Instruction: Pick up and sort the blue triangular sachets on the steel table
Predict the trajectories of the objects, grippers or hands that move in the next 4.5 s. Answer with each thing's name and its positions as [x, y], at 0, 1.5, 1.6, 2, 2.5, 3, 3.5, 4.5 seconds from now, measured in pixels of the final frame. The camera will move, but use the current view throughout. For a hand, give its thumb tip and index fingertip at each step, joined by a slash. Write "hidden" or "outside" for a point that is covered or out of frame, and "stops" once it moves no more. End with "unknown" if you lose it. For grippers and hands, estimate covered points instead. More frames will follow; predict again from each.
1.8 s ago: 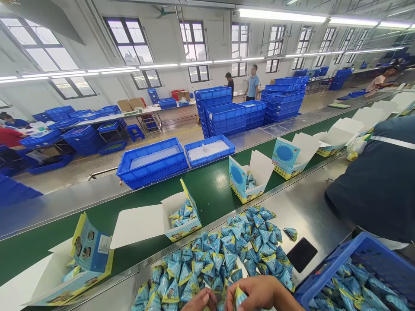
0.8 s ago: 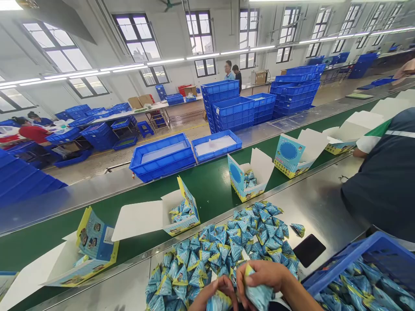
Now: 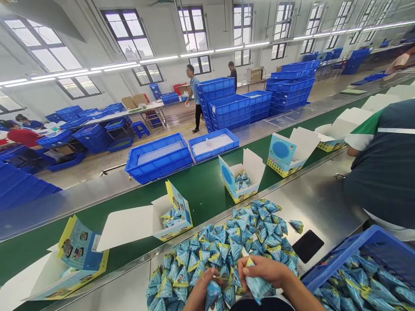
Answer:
blue triangular sachet: [257, 283] [311, 241] [313, 237] [316, 224] [324, 216] [330, 199] [304, 186] hidden
blue triangular sachet: [213, 293] [264, 265] [265, 260] [280, 245] [280, 214] hidden hidden hidden
left hand: [215, 265]/[218, 273] [257, 243]/[266, 246] [260, 241]/[269, 244] [269, 225]/[279, 229] [271, 203]/[278, 205] [294, 182]/[303, 188] [295, 180]/[300, 181] [293, 202]/[288, 206]
right hand: [247, 272]/[243, 281] [304, 222]/[291, 238] [306, 219]/[292, 236] [310, 208]/[296, 219] [311, 203]/[307, 212] [323, 189]/[316, 194] [328, 190]/[315, 186] [322, 201]/[307, 196]

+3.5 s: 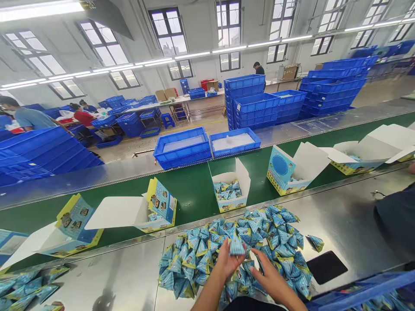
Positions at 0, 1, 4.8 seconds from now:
left hand: [228, 234]/[238, 235] [228, 257]/[226, 258] outside
right hand: [252, 269]/[250, 251] [270, 266]/[260, 249] outside

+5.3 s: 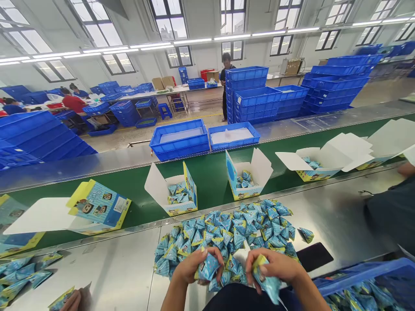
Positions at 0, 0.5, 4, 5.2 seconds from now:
blue triangular sachet: [208, 267] [223, 251] hidden hidden
blue triangular sachet: [267, 279] [280, 275] hidden hidden
left hand: [211, 250]/[221, 265] [225, 235]/[232, 250] [318, 203]/[316, 207] [379, 157]/[373, 160]
right hand: [262, 275]/[250, 275] [284, 279]/[266, 274] [326, 204]/[322, 201] [389, 145]/[387, 149]

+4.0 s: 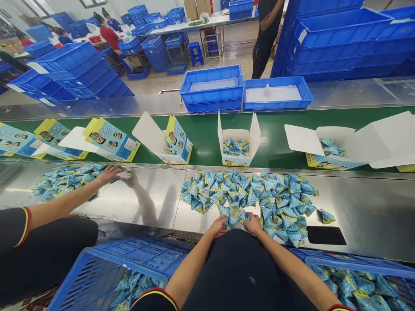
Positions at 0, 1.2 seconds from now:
left hand: [228, 217]/[228, 219] [373, 199]/[356, 199]
right hand: [243, 220]/[247, 214] outside

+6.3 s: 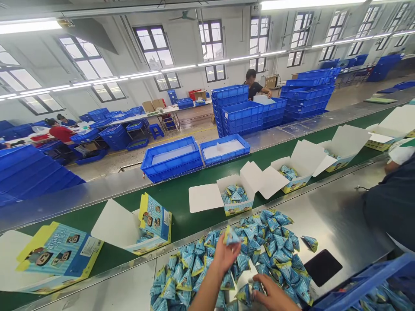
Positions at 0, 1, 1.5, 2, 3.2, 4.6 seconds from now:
blue triangular sachet: hidden hidden hidden hidden [287, 211] [331, 180]
blue triangular sachet: hidden hidden hidden hidden [321, 209] [358, 178]
right hand: [254, 292]/[251, 283] [279, 262]/[270, 253] [278, 253]/[273, 248] [283, 230]/[279, 228] [318, 207]/[309, 203] [355, 174]/[350, 180]

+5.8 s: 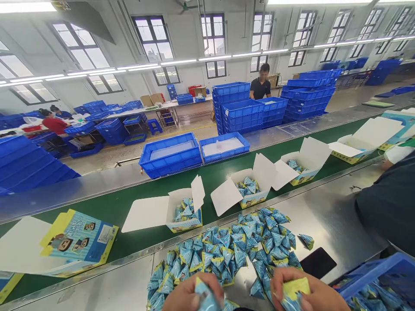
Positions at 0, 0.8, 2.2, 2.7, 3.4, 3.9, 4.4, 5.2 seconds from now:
blue triangular sachet: [207, 296] [255, 277] hidden hidden hidden hidden hidden hidden
blue triangular sachet: [295, 295] [299, 277] [277, 242] [273, 175] [282, 178] hidden hidden hidden
left hand: [207, 299]/[225, 306] [250, 280]/[262, 289] [270, 234]/[272, 237] [272, 171]/[275, 172] [275, 174]/[278, 176] [292, 214]/[293, 219] [301, 221]/[292, 225] [303, 228]/[297, 231]
right hand: outside/[275, 298] [312, 290]/[289, 288] [285, 262]/[270, 235] [318, 233]/[311, 220] [331, 230]/[321, 227] [337, 227]/[327, 227] [311, 221]/[301, 213] [315, 225]/[301, 215]

